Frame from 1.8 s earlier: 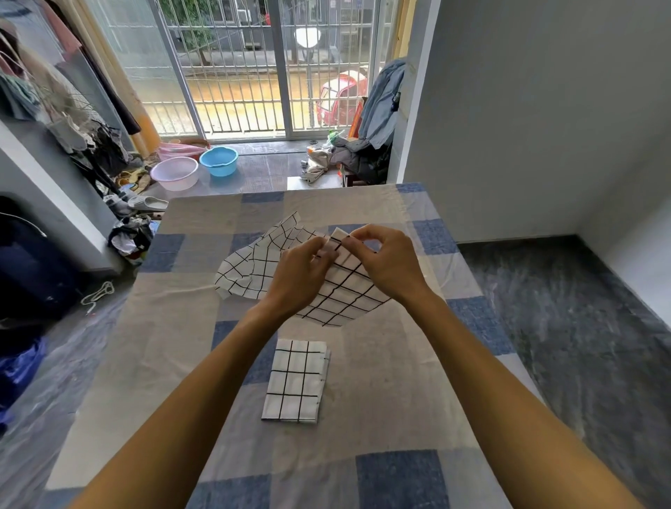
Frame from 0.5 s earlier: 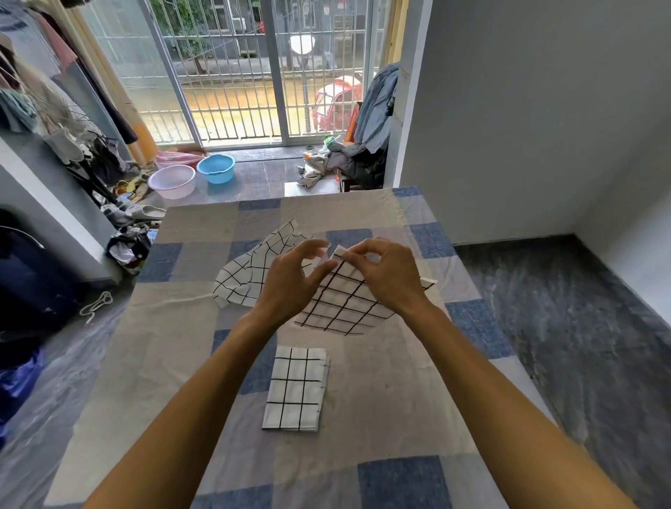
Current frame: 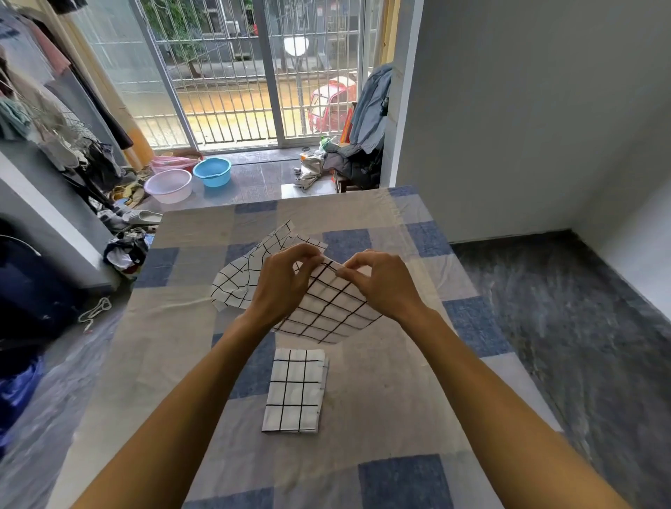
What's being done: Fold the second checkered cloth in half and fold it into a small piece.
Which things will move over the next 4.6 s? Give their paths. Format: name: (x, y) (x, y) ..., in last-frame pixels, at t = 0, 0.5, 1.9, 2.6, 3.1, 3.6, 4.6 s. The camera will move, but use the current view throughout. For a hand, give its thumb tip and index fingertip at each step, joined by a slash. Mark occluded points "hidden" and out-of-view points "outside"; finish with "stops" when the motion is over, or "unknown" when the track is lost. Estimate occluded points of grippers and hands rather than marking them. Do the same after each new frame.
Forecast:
white checkered cloth: (327, 304) (331, 303) (326, 302) (340, 316) (330, 310) (327, 329) (343, 318)
left hand: (318, 256)/(322, 256) (323, 259)/(318, 234) (310, 268)/(310, 265) (329, 284)/(328, 279) (306, 284)/(302, 285) (314, 285)/(311, 285) (333, 289)/(335, 277)
right hand: (336, 270)/(341, 270) (350, 275)/(357, 276) (360, 285)/(357, 270) (330, 279)/(333, 275) (365, 293)/(369, 296) (329, 293)/(330, 288) (356, 284)/(345, 291)

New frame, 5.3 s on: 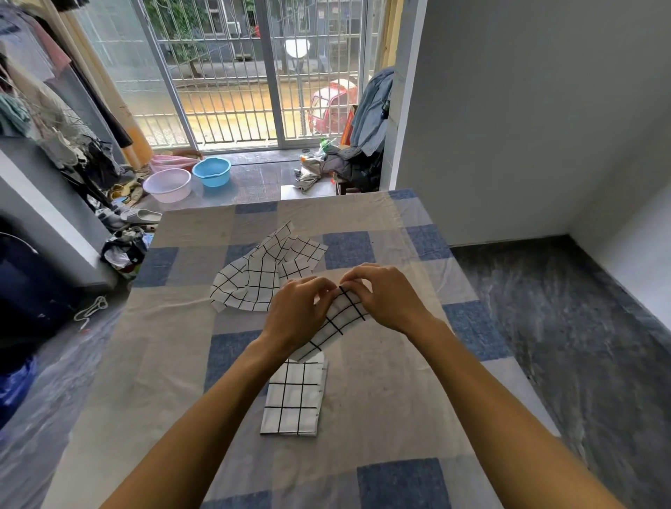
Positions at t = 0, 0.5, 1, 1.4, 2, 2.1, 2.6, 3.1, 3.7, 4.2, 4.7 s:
white checkered cloth: (335, 318) (340, 300) (333, 309) (355, 290) (346, 293) (343, 291) (338, 310) (349, 335) (392, 355) (388, 353) (381, 350)
left hand: (338, 291)/(336, 289) (306, 305)/(304, 300) (320, 306)/(321, 298) (297, 275)/(296, 272) (320, 272)/(323, 272) (316, 270)/(320, 267) (313, 296)/(315, 303) (330, 313)/(330, 309) (370, 339)/(365, 335) (383, 381)/(376, 354) (338, 331)/(329, 309)
right hand: (346, 280)/(342, 280) (370, 268)/(368, 272) (336, 294)/(336, 291) (369, 268)/(365, 271) (360, 268)/(356, 275) (358, 264)/(356, 272) (370, 282)/(363, 289) (381, 303)/(381, 311) (411, 334)/(410, 344) (389, 370)/(397, 343) (360, 325)/(364, 310)

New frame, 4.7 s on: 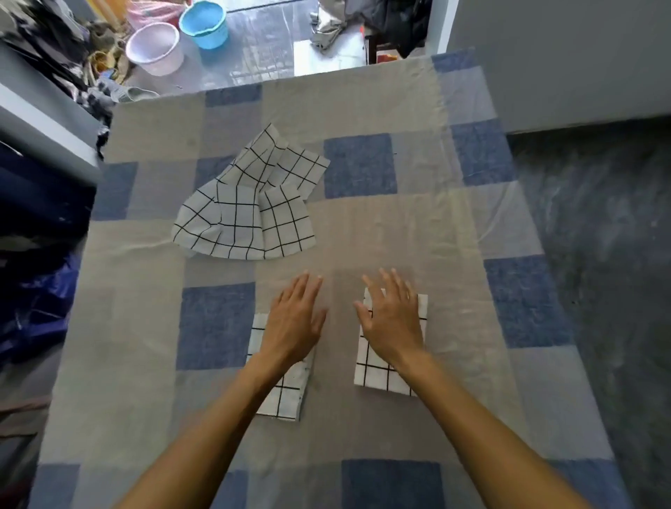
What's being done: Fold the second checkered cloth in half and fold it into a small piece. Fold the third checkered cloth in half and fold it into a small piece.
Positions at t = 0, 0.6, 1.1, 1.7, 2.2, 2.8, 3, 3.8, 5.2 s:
white checkered cloth: (252, 202) (252, 202) (242, 193) (221, 176) (293, 279) (275, 388) (237, 413) outside (326, 404)
left hand: (326, 305)/(317, 272) (271, 260)/(269, 244) (248, 224)/(250, 227) (146, 148)/(134, 123) unknown
right hand: (357, 299)/(366, 274) (298, 251)/(303, 238) (275, 237)/(282, 228) (150, 112)/(174, 102) (92, 56)/(208, 77) unknown

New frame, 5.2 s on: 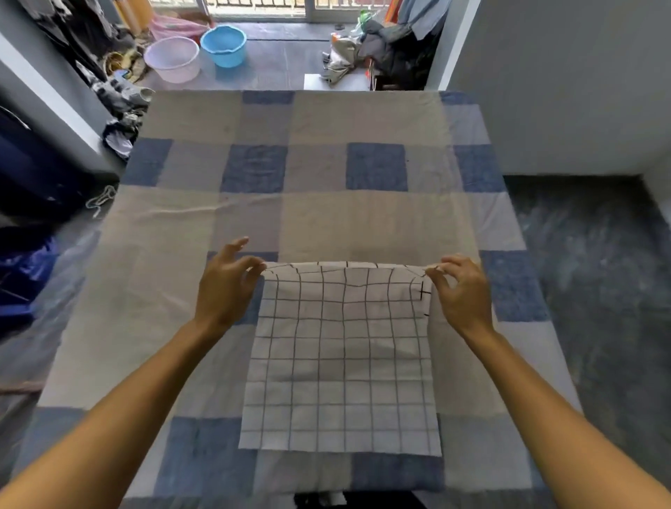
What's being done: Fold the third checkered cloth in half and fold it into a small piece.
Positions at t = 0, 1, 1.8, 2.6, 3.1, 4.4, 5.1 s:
white checkered cloth: (343, 357) (332, 396) (343, 387) (337, 388) (331, 372) (261, 277) (263, 259)
left hand: (260, 271)/(260, 269) (250, 458)/(251, 437) (278, 348)/(270, 372) (283, 328)/(282, 330) (274, 316)/(272, 322) (229, 239)/(228, 230) (229, 224)/(231, 210)
right hand: (429, 268)/(432, 269) (442, 453)/(426, 422) (348, 329)/(347, 330) (345, 330)/(349, 327) (346, 308)/(347, 312) (315, 246)/(321, 244) (259, 225)/(271, 218)

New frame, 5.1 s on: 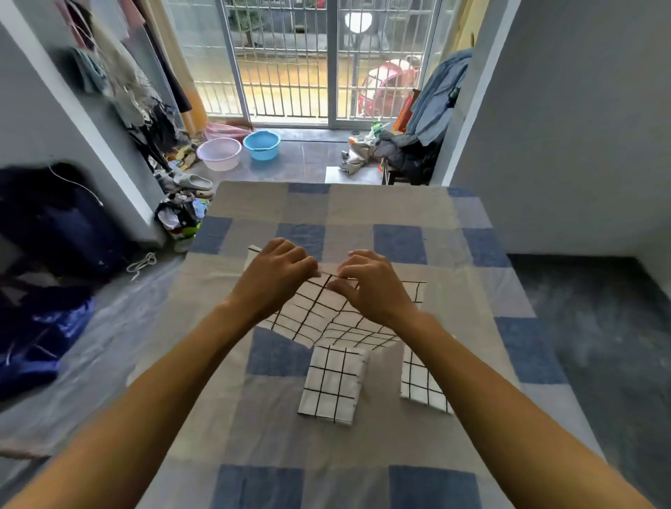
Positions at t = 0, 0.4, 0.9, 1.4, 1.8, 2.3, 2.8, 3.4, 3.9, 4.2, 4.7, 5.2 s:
white checkered cloth: (330, 310) (365, 317) (385, 305) (414, 341) (419, 330) (385, 325) (376, 281) (372, 282) (378, 284) (385, 291) (370, 267) (377, 271)
left hand: (308, 282)/(311, 272) (295, 275)/(295, 264) (316, 239)/(316, 213) (391, 288)/(385, 274) (387, 280)/(384, 276) (374, 266)/(370, 269) (349, 262)/(346, 264) (364, 250)/(365, 252) (356, 254)/(355, 236) (368, 265)/(362, 245) (346, 250)/(342, 248) (364, 229)/(367, 234)
right hand: (330, 283)/(336, 279) (367, 286)/(372, 283) (396, 280)/(397, 282) (393, 268)/(393, 263) (390, 262)/(387, 258) (388, 252)/(390, 233) (402, 222)/(400, 227) (369, 243)/(370, 238) (378, 253)/(377, 252) (376, 255)/(376, 252) (387, 244)/(385, 250) (383, 234)/(381, 231)

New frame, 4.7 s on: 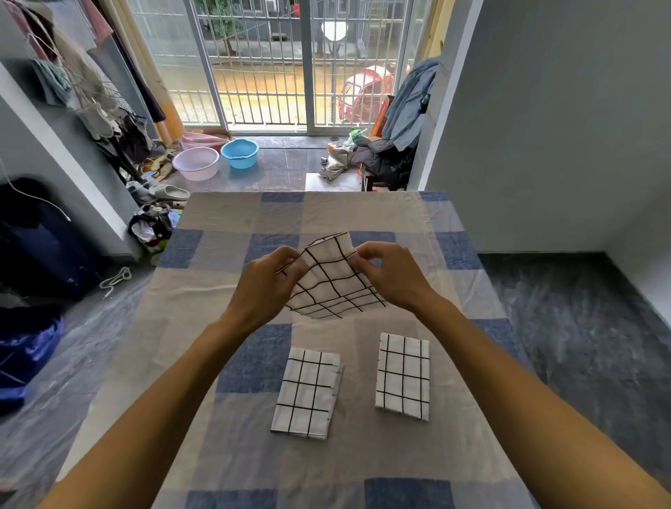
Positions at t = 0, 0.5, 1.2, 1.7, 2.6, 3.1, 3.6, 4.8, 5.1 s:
white checkered cloth: (331, 279) (338, 283) (330, 284) (334, 282) (337, 276) (336, 294) (337, 305) (330, 301) (327, 299)
left hand: (306, 263)/(303, 261) (323, 242)/(326, 246) (326, 240)/(328, 233) (322, 240)/(324, 233) (287, 257)/(288, 252) (317, 261)/(319, 256) (305, 256)/(307, 258) (299, 291)/(302, 297) (289, 309)/(292, 309)
right hand: (347, 255)/(347, 261) (342, 245)/(341, 243) (331, 240)/(331, 236) (335, 237)/(336, 232) (361, 230)/(360, 223) (325, 261)/(323, 251) (332, 248)/(330, 247) (331, 234)/(330, 238) (340, 228)/(339, 232)

